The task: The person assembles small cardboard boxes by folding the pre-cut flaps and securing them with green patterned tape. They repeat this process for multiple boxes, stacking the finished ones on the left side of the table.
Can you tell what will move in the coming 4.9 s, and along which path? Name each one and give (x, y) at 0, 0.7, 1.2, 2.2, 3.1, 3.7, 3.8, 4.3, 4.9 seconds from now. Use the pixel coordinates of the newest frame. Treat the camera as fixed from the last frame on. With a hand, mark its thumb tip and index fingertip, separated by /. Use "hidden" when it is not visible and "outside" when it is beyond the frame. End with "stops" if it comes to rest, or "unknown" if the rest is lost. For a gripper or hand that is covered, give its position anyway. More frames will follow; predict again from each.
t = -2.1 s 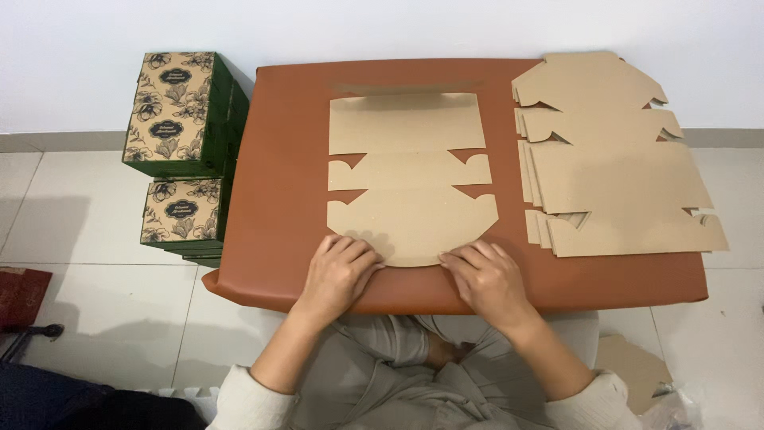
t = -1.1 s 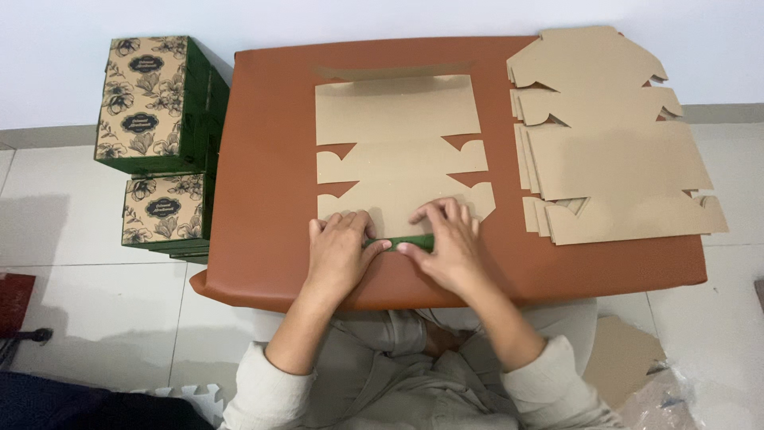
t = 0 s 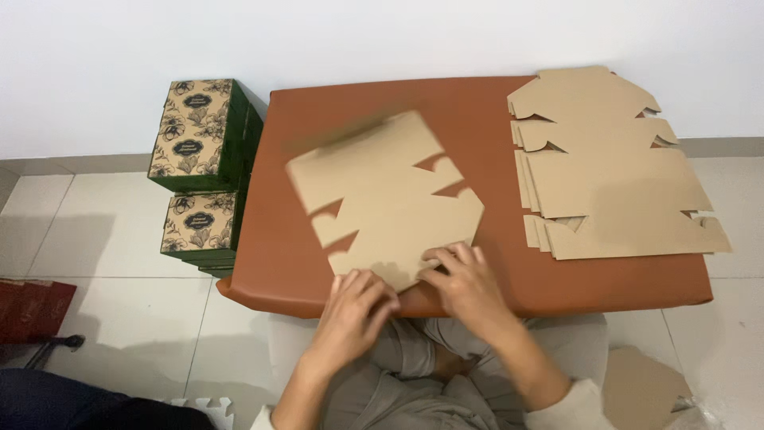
brown and green cardboard box blank: (384, 197) (387, 220) (389, 218) (386, 219) (389, 219) (392, 230) (392, 230) (391, 224) (389, 223)
left hand: (395, 303)/(391, 302) (419, 319)/(415, 264) (407, 273)/(410, 270) (412, 262)/(402, 256) (395, 319)/(395, 254) (401, 322)/(394, 266) (400, 318)/(395, 264) (386, 263)/(384, 256) (386, 261)/(377, 250)
right hand: (442, 276)/(420, 276) (441, 316)/(441, 273) (449, 283)/(450, 275) (443, 273)/(463, 238) (488, 263)/(459, 260) (406, 318)/(402, 266) (408, 326)/(403, 274) (408, 264)/(412, 240) (414, 266)/(405, 228)

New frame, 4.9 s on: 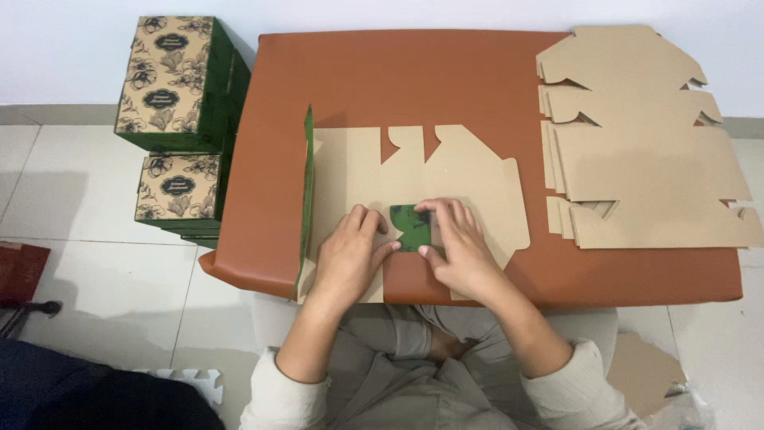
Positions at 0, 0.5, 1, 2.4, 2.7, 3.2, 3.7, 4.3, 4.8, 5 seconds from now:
brown and green cardboard box blank: (398, 201) (385, 201) (404, 203) (403, 199) (397, 186) (424, 186) (424, 180) stops
left hand: (393, 243)/(383, 231) (343, 321)/(338, 234) (336, 269)/(350, 254) (341, 254)/(317, 208) (307, 309)/(306, 245) (321, 254)/(328, 244) (320, 243)/(306, 236) (312, 240)/(298, 208) stops
right hand: (424, 250)/(416, 207) (434, 239)/(427, 198) (429, 292)/(419, 250) (405, 245)/(399, 186) (404, 231)/(388, 224) (456, 239)/(430, 251) (345, 235)/(347, 229) (329, 232)/(336, 216) (343, 238)/(345, 226) (349, 232)/(347, 223)

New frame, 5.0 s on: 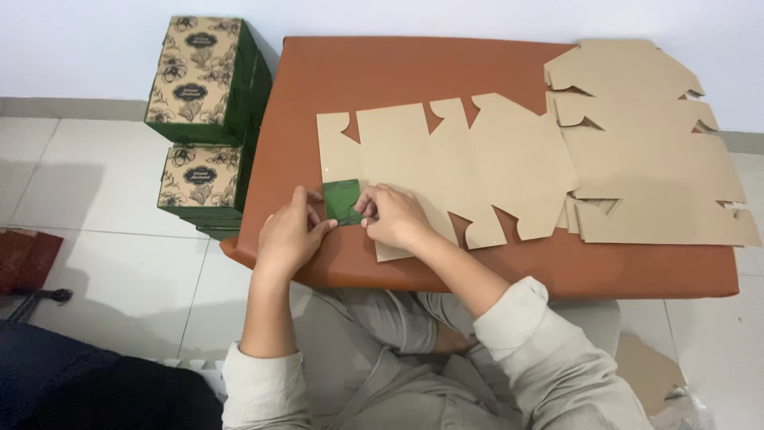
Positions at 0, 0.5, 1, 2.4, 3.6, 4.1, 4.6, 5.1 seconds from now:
brown and green cardboard box blank: (438, 174) (416, 159) (382, 167) (392, 183) (391, 188) (390, 205) (388, 197) (389, 194)
left hand: (333, 228)/(316, 204) (311, 227)/(300, 211) (331, 293)/(352, 257) (464, 233)/(463, 226) (403, 296)/(404, 220) (381, 255)/(401, 248) (399, 240)/(383, 235) (398, 244)/(384, 220)
right hand: (363, 223)/(362, 215) (361, 230)/(364, 230) (500, 144)/(481, 139) (496, 233)/(503, 221) (510, 268)/(500, 217) (456, 295)/(444, 257) (449, 237)/(464, 239) (409, 241)/(452, 177)

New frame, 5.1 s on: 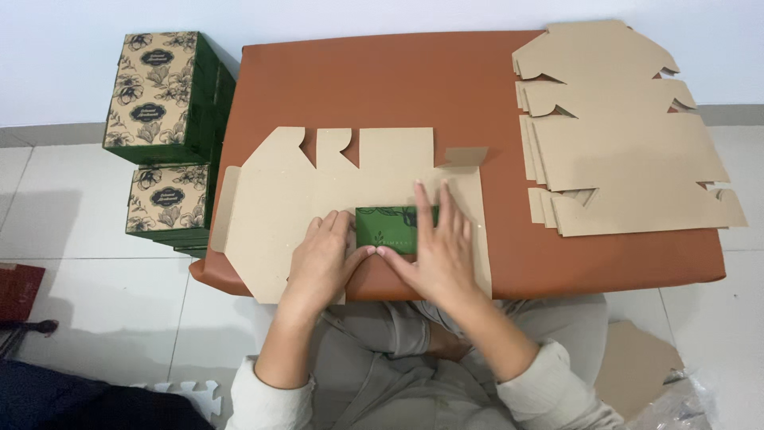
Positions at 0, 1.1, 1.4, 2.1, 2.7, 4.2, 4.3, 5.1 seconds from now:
brown and green cardboard box blank: (356, 203) (372, 204) (372, 202) (370, 198) (369, 203) (369, 194) stops
left hand: (371, 254)/(354, 230) (348, 309)/(346, 249) (339, 278)/(348, 253) (341, 256)/(328, 250) (339, 249)/(318, 247) (279, 262)/(263, 264) stops
right hand: (380, 251)/(419, 181) (467, 246)/(438, 233) (426, 259)/(423, 260) (369, 248)/(374, 229) (395, 233)/(390, 206) (324, 240)/(332, 239) (323, 241)/(331, 235) (344, 247)/(337, 216)

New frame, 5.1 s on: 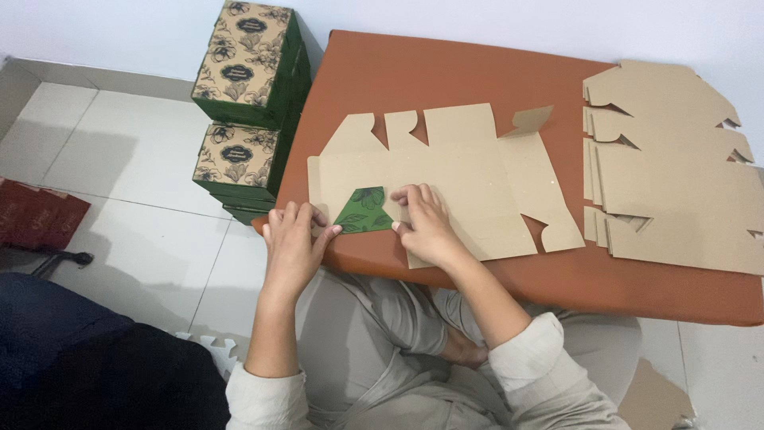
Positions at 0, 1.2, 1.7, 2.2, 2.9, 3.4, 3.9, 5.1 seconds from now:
brown and green cardboard box blank: (434, 184) (458, 153) (457, 165) (457, 172) (473, 141) (472, 138) (469, 144) (459, 140)
left hand: (338, 230)/(322, 227) (387, 47)/(371, 14) (419, 54)/(406, 29) (408, 46)/(405, 38) (434, 107)/(431, 75) (436, 102)/(455, 67) (443, 98)/(460, 72) (445, 111)/(422, 91)
right hand: (396, 228)/(395, 198) (563, 37)/(512, 79) (511, 123)/(512, 111) (497, 138)/(494, 131) (522, 114)/(531, 105) (513, 117)/(521, 80) (512, 113)/(520, 86) (513, 200)/(520, 155)

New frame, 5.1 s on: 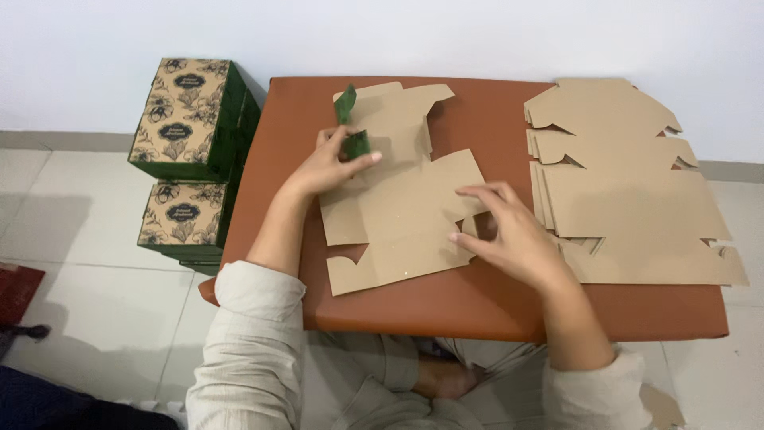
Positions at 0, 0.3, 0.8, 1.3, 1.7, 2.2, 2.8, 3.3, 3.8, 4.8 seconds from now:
brown and green cardboard box blank: (398, 185) (392, 188) (395, 205) (405, 222) (417, 218) (427, 202) (418, 197) (419, 195) stops
left hand: (380, 158)/(359, 136) (328, 169)/(328, 142) (382, 325)/(369, 281) (366, 322)/(349, 302) (346, 305)/(340, 299) (332, 255)/(363, 240) (407, 271)/(395, 273) (402, 273)/(398, 269) stops
right hand: (454, 244)/(458, 196) (487, 245)/(476, 227) (467, 308)/(474, 270) (495, 327)/(479, 300) (487, 315)/(479, 311) (468, 260)/(465, 256) (442, 253)/(432, 253) (436, 258)/(428, 259) stops

